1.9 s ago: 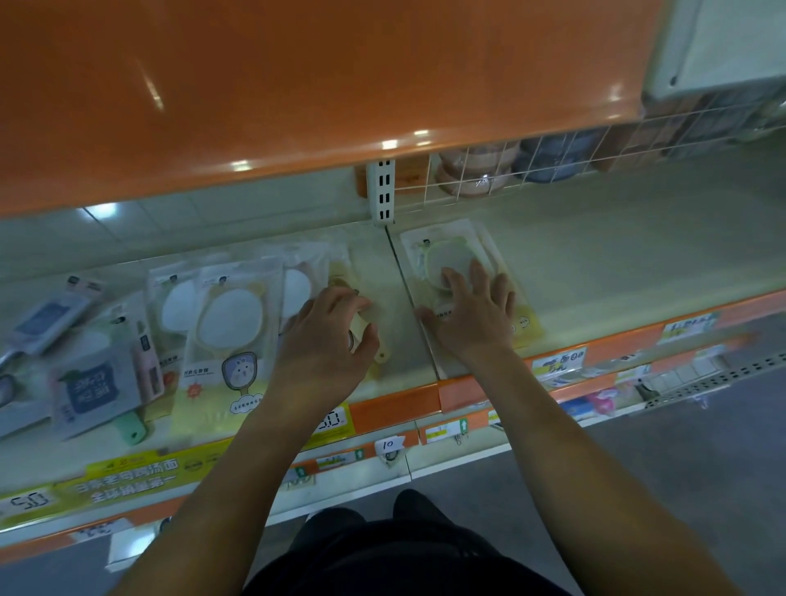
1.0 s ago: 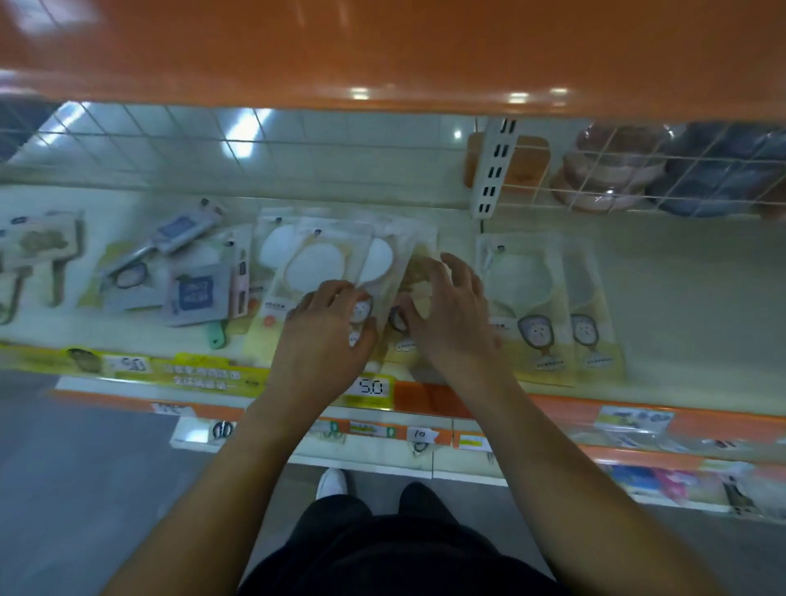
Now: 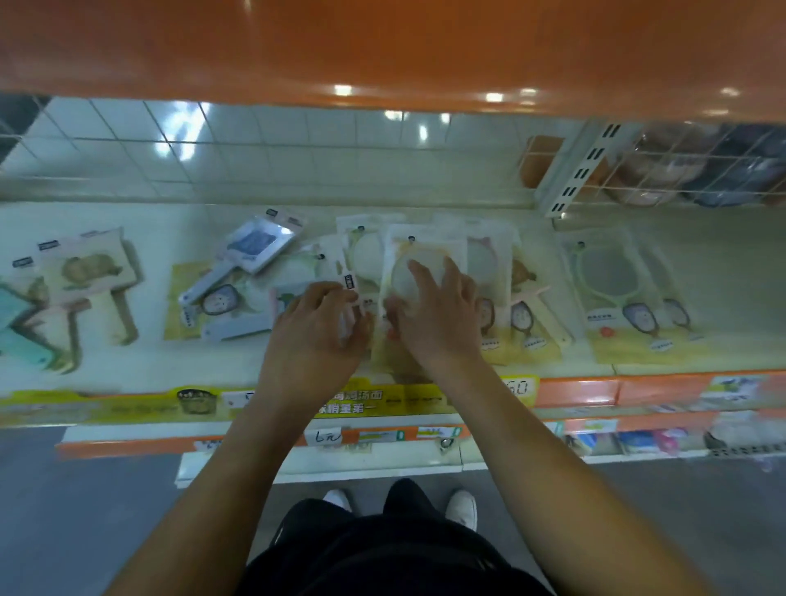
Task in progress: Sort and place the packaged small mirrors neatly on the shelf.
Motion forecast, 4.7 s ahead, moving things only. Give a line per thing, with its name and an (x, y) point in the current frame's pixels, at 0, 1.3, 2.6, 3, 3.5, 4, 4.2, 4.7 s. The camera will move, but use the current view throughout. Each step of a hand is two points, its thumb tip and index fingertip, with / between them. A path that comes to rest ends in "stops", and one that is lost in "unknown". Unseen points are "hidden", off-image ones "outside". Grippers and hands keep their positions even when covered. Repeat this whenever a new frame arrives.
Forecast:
yellow round hand mirror in yellow packet: (421, 295) (448, 297) (658, 300) (661, 300) (649, 308) (649, 301) (657, 302) (659, 303)
left hand: (360, 318)/(354, 303) (379, 329)/(374, 310) (618, 317)/(601, 298) (611, 306)/(599, 287) (600, 304)/(591, 285) (597, 312)/(586, 294) (575, 309)/(563, 289) (489, 340)/(462, 326)
right hand: (390, 296)/(414, 262) (426, 303)/(428, 289) (646, 301)/(656, 284) (651, 298)/(663, 281) (640, 293)/(661, 290) (628, 300)/(651, 279) (630, 294)/(655, 273) (522, 302)/(528, 273)

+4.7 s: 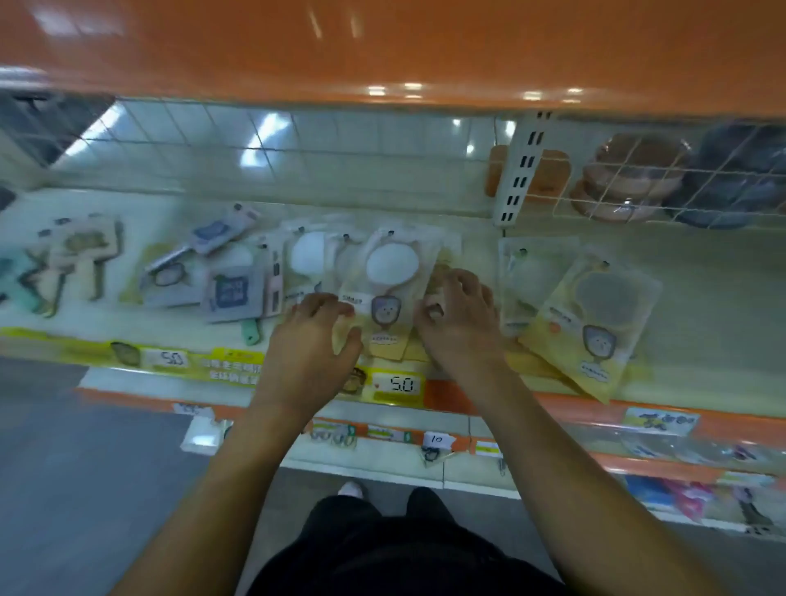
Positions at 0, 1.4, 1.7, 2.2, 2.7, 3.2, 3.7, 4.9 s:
blue square hand mirror: (232, 292) (227, 291) (222, 295) (255, 288) (262, 279) (264, 277) (264, 278) (256, 277)
left hand: (355, 329)/(349, 316) (172, 304)/(181, 288) (150, 308)/(161, 297) (181, 311)/(186, 297) (200, 296)/(205, 282) (233, 293)/(234, 267) (230, 299)/(227, 275) (173, 294)/(184, 267)
right hand: (419, 301)/(437, 274) (214, 310)/(223, 261) (195, 324)/(210, 268) (240, 316)/(240, 267) (260, 293)/(269, 263) (277, 288)/(288, 259) (273, 292)/(282, 262) (233, 298)/(266, 276)

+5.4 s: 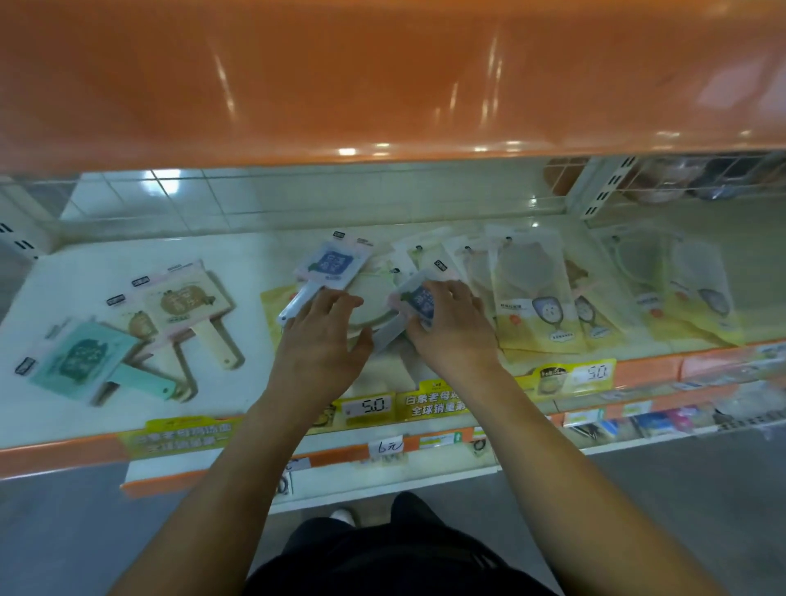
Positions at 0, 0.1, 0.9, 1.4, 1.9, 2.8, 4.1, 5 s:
blue square hand mirror: (422, 301) (420, 301) (416, 296) (413, 297) (418, 293) (297, 301) (104, 304) (97, 299)
left hand: (365, 333)/(357, 304) (363, 336)/(355, 305) (346, 328)/(336, 300) (339, 328)/(329, 302) (352, 327)/(343, 304) (246, 390)/(223, 374) outside (253, 340)/(249, 306)
right hand: (407, 312)/(426, 286) (409, 315)/(425, 285) (394, 294)/(420, 272) (379, 304)/(401, 269) (383, 305)/(411, 274) (280, 343)/(285, 296) (43, 346)/(66, 315) (289, 302)/(296, 277)

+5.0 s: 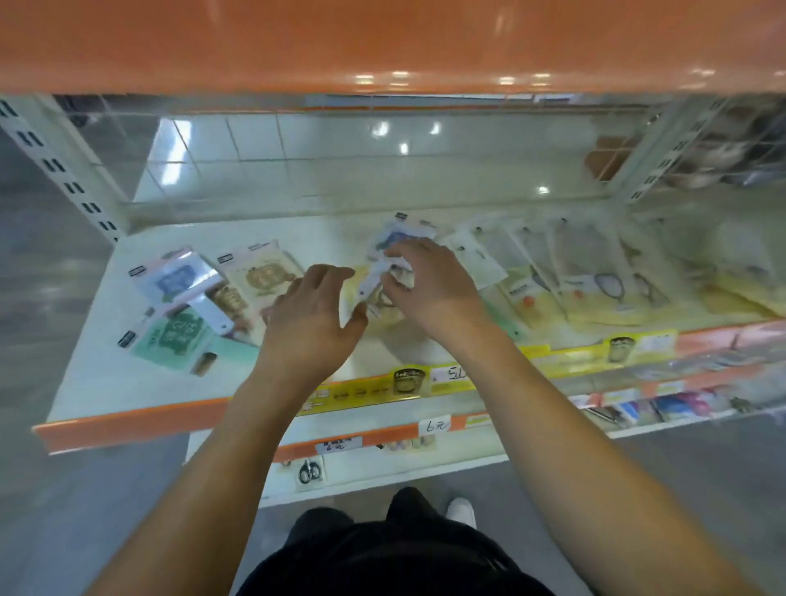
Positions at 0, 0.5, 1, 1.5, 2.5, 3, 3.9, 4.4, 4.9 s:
pale round hand mirror in yellow packet: (593, 270) (593, 270) (593, 270) (587, 263) (633, 274) (719, 252) (702, 259) (717, 264) (717, 264)
left hand: (362, 306)/(348, 276) (535, 310)/(515, 281) (565, 304)/(539, 281) (534, 289)/(521, 267) (622, 291)/(598, 275) (720, 275)/(701, 255) (717, 288)/(679, 271) (646, 304)/(606, 290) (586, 294)/(571, 276)
right hand: (386, 273)/(387, 251) (551, 296)/(552, 277) (584, 271)/(593, 245) (554, 268)/(569, 255) (643, 280)/(644, 258) (734, 253)/(727, 227) (714, 261)/(706, 231) (632, 270)/(620, 239) (598, 273)/(605, 254)

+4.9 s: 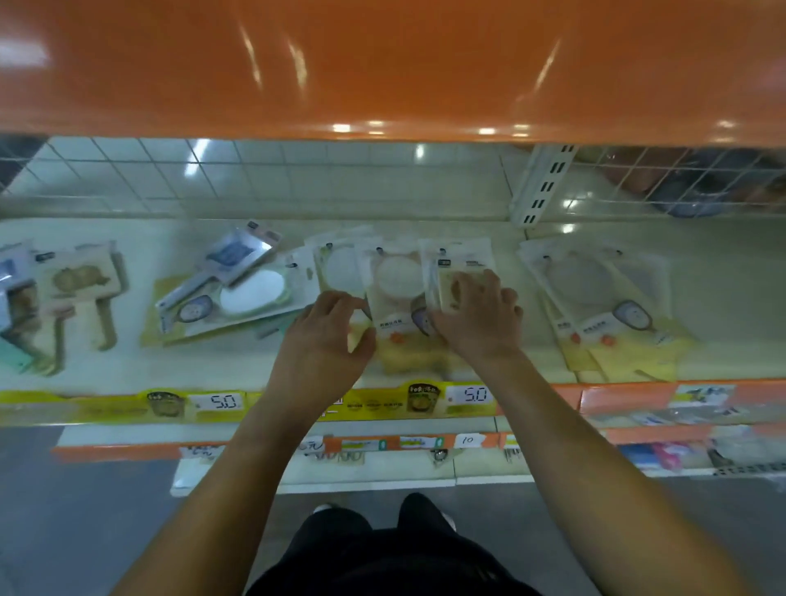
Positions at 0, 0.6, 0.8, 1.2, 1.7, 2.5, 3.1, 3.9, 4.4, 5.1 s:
cream square hand mirror: (462, 278) (459, 279) (460, 279) (461, 281) (354, 270) (81, 311) outside outside stops
left hand: (369, 332)/(363, 309) (332, 329)/(327, 305) (345, 326)/(343, 300) (370, 322)/(365, 298) (286, 339)/(271, 315) outside outside outside outside (103, 358)/(109, 327)
right hand: (432, 306)/(456, 284) (423, 313)/(455, 285) (424, 311)/(457, 282) (441, 307)/(457, 292) (338, 299)/(353, 273) (27, 351)/(55, 311) outside outside (22, 348)/(33, 318) (178, 341)/(198, 308)

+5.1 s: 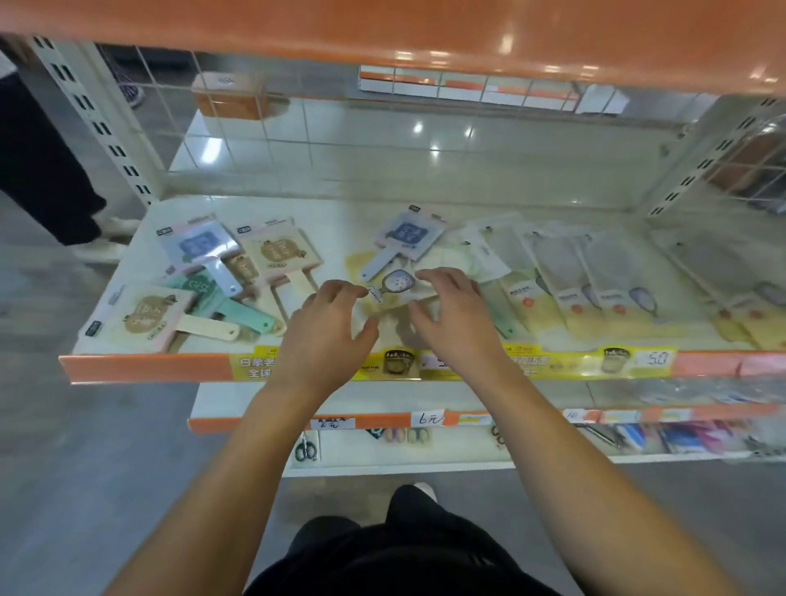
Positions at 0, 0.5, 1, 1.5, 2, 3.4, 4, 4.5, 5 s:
blue square hand mirror: (410, 234) (410, 234) (410, 234) (410, 234) (408, 232) (357, 227) (203, 251) (197, 266) (198, 257)
left hand: (373, 315)/(363, 290) (394, 298)/(383, 274) (496, 296)/(484, 273) (484, 297)/(464, 277) (401, 280)/(382, 263) (318, 275)/(302, 255) (175, 323)/(152, 305) (137, 326)/(114, 311) (194, 312)/(179, 296)
right hand: (413, 305)/(419, 277) (430, 278)/(433, 255) (527, 285)/(531, 264) (504, 274)/(504, 247) (415, 251)/(418, 222) (338, 240)/(339, 214) (184, 268)/(180, 241) (172, 281)/(166, 254) (224, 277)/(227, 250)

